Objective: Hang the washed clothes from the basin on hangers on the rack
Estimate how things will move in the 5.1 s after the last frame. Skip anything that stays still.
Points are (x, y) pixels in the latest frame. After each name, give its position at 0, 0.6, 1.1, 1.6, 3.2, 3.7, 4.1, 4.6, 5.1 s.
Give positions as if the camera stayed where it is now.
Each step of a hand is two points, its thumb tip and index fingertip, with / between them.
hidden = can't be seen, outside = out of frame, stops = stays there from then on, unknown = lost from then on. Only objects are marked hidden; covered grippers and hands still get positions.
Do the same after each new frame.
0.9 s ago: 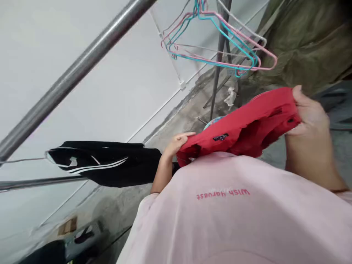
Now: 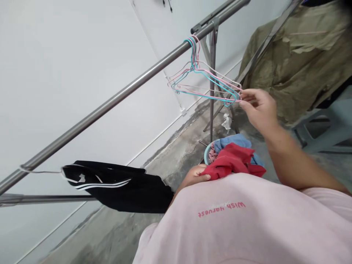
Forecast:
red jacket: (233, 157) (230, 164) (228, 162) (216, 162) (224, 150) (245, 140) (237, 144) (226, 151) (230, 149)
turquoise hanger: (205, 84) (198, 85) (204, 86) (228, 151) (259, 153) (248, 142) (241, 134) (229, 143) (241, 137)
right hand: (241, 102)/(239, 93) (211, 100)/(211, 94) (225, 111)/(220, 111) (234, 158)/(237, 161) (260, 160)/(260, 163) unknown

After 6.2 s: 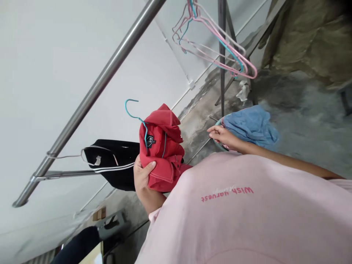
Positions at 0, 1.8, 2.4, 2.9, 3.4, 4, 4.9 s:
red jacket: (164, 150) (184, 146) (173, 148) (156, 153) (145, 159) (144, 164) (143, 158)
turquoise hanger: (154, 141) (173, 140) (157, 141) (132, 142) (123, 140) (118, 146) (118, 137)
left hand: (157, 162)/(149, 153) (168, 168)/(164, 157) (148, 166)/(143, 158) (124, 164)/(129, 157) (125, 163)/(118, 159) (116, 163)/(112, 158) (122, 179)/(125, 179)
right hand: (209, 136)/(208, 132) (193, 120)/(192, 119) (206, 139)/(202, 133) (209, 141)/(210, 140) (212, 143)/(214, 143) unknown

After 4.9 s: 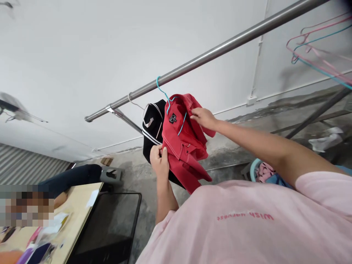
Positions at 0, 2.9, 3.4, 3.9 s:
red jacket: (185, 141) (194, 125) stops
pink hanger: hidden (307, 106) (254, 153) (288, 155)
left hand: (164, 148)/(166, 149) outside/(328, 127) (279, 173)/(275, 175) (243, 174)/(244, 172)

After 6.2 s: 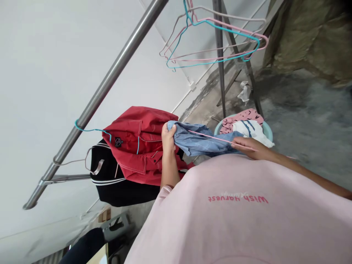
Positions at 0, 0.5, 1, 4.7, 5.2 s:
light blue checked shirt: (201, 141) (211, 112) (233, 94) (224, 118) (229, 118)
pink hanger: hidden (246, 113) (258, 118) (270, 125) hidden
left hand: (176, 124)/(173, 124) (189, 133)/(183, 121) (201, 130)/(201, 128) (160, 115)/(160, 111) (239, 150)/(242, 135)

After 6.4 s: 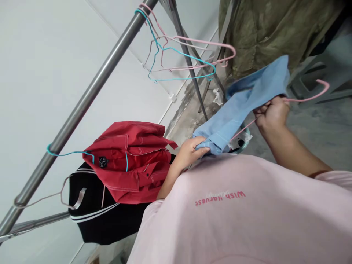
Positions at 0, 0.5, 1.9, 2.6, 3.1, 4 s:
light blue checked shirt: (242, 106) (250, 114) (248, 116) (177, 150) (149, 156) (154, 152)
pink hanger: (264, 110) (293, 79) (222, 115) (154, 149) (116, 149) (116, 140)
left hand: (212, 150)/(210, 149) (217, 151)/(215, 143) (203, 157)/(203, 156) (142, 199)/(141, 191) (125, 193)/(120, 192) (136, 162)/(136, 164)
right hand: (263, 95)/(272, 103) (316, 50)/(295, 70) (217, 106)/(221, 115) (204, 128)/(205, 128) (197, 137)/(199, 137) (205, 135)/(207, 138)

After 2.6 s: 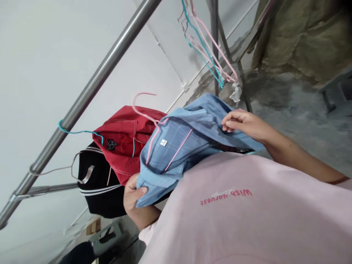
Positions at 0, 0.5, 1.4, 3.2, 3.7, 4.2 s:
light blue checked shirt: (184, 143) (156, 145) (161, 141) (139, 152) stops
pink hanger: (162, 139) (125, 133) (126, 124) (111, 142) stops
white garment with blue trim: (259, 143) (259, 143) (259, 143) hidden (241, 130) (213, 127)
left hand: (147, 187)/(147, 179) (131, 179)/(127, 177) (144, 151)/(144, 152) (191, 157)/(194, 153) (191, 159)/(194, 156) (192, 144)/(186, 133)
right hand: (222, 126)/(222, 126) (210, 134)/(212, 134) (219, 133)/(221, 136) unknown

